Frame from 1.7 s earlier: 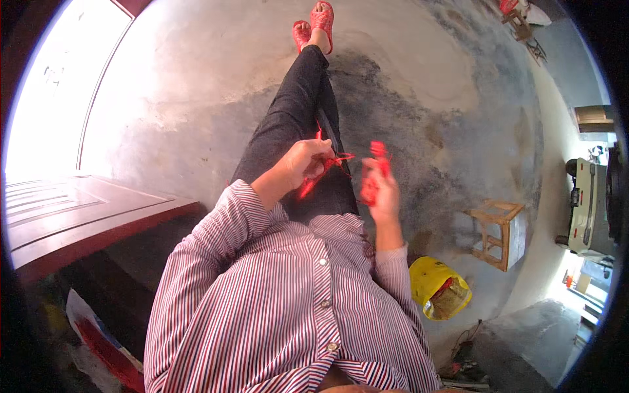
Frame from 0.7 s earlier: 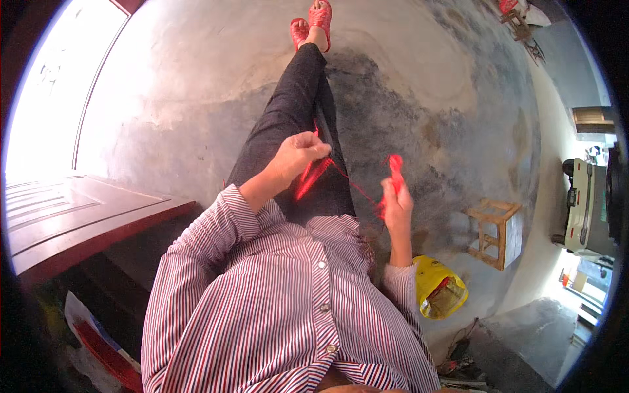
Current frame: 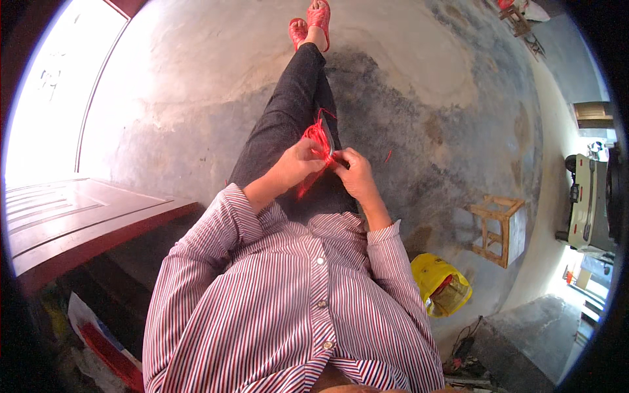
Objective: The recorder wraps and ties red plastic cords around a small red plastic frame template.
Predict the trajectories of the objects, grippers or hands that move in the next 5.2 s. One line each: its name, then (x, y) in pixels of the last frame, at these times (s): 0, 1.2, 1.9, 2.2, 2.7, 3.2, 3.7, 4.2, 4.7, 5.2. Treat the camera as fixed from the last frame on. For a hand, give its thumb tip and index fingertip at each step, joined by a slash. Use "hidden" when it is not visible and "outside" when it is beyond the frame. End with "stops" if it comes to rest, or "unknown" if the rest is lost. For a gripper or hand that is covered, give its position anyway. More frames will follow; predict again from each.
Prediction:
bundle of red plastic cord: (316, 140) (365, 167) (358, 152) (336, 151) (483, 224) (351, 152) (418, 232) (394, 193) (317, 128) (475, 241)
small red plastic frame template: (319, 160) (324, 135) stops
left hand: (316, 159)/(319, 152) (333, 163)/(330, 153) (323, 127)/(326, 132) (317, 119)/(315, 125) (332, 127)/(334, 135) (335, 140)/(332, 145) (322, 123)/(331, 141) (341, 153)/(337, 150) (323, 152)/(326, 146) (332, 163)/(331, 157)
right hand: (332, 166)/(335, 155) (361, 159)/(359, 153) (359, 157)/(361, 147) (345, 151)/(351, 137) (495, 217)/(493, 222) (345, 143)/(341, 139) (415, 223)/(420, 230) (390, 189)/(390, 187) (334, 155)/(333, 142) (490, 234)/(488, 235)

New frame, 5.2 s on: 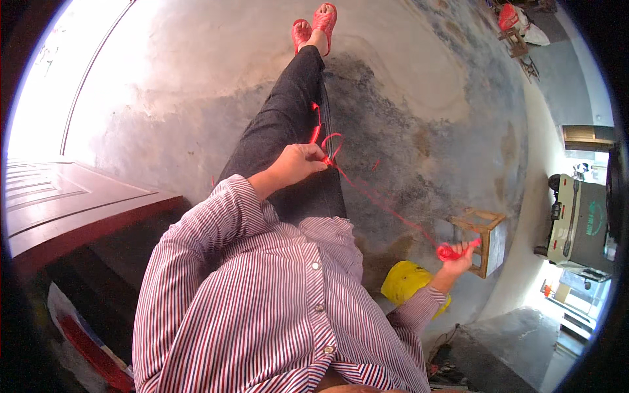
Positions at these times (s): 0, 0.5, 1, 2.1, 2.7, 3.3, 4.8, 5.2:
bundle of red plastic cord: (457, 251) (341, 162) (353, 198) (462, 218) (368, 170) (370, 203) (440, 245) (348, 170)
small red plastic frame template: (317, 138) (315, 140) (316, 139) (318, 143) (317, 142) (316, 138) (326, 128) (319, 132)
left hand: (324, 167)/(322, 161) (321, 171)/(319, 165) (329, 169)/(325, 154) (325, 146)/(321, 152) (325, 147)/(329, 159) (335, 176)/(332, 166) (337, 164)/(336, 153) (323, 170)/(324, 158)
right hand: (472, 245)/(470, 245) (335, 162)/(334, 160) (345, 199)/(348, 192) (478, 211)/(474, 206) (362, 156)/(362, 165) (381, 187)/(364, 190) (459, 235)/(455, 242) (345, 157)/(343, 160)

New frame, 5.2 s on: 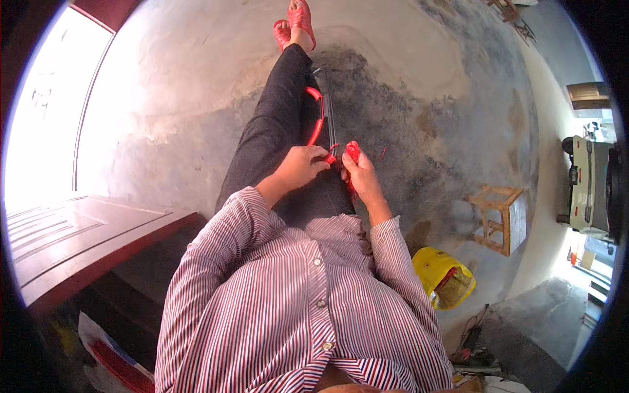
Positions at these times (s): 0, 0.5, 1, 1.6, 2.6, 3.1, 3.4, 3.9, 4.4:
bundle of red plastic cord: (352, 164) (349, 165) (356, 189) (329, 150) (355, 160) (380, 226) (386, 177) (310, 129) (457, 205)
left hand: (327, 168)/(327, 156) (327, 167)/(326, 157) (332, 168)/(328, 154) (314, 130)/(309, 133) (326, 169)/(318, 146) (327, 168)/(318, 153) (328, 158)/(318, 145) (309, 153)/(314, 143) (325, 170)/(321, 163)
right hand: (347, 151)/(346, 155) (342, 154)/(341, 158) (344, 192)/(349, 182) (329, 153)/(333, 138) (346, 152)/(345, 154) (373, 218)/(377, 226) (381, 174)/(382, 179) (325, 156)/(328, 147) (478, 201)/(473, 194)

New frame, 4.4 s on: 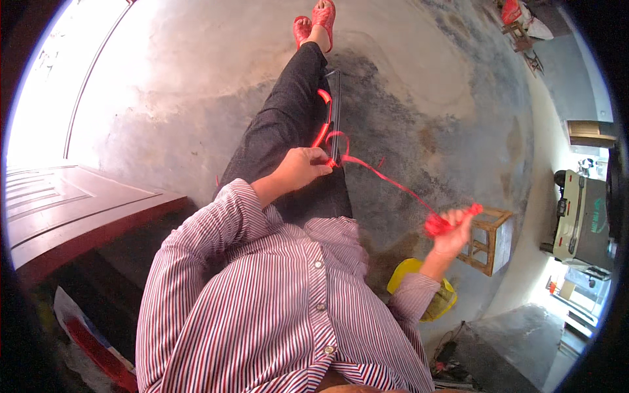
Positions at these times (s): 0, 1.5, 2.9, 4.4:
bundle of red plastic cord: (450, 221) (328, 153) (378, 215) (429, 202)
left hand: (327, 171)/(324, 163) (318, 137)/(311, 143) (328, 175)/(318, 156) (328, 176)/(324, 168)
right hand: (471, 219)/(467, 212) (338, 159)/(342, 151) (376, 206)/(379, 213) (449, 182)/(443, 178)

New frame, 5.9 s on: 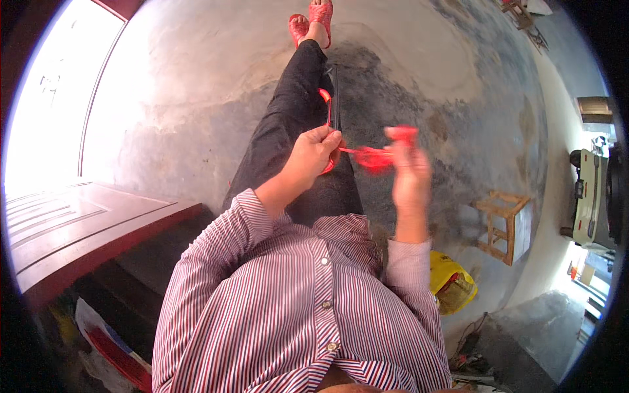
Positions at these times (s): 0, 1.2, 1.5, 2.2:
bundle of red plastic cord: (385, 152) (375, 157) (334, 108) (437, 175)
left hand: (342, 135)/(342, 145) (358, 152)/(353, 153) (320, 122)/(320, 116) (344, 172)/(335, 165)
right hand: (400, 144)/(396, 135) (370, 166)/(373, 157) (363, 146)/(369, 137) (450, 160)/(445, 157)

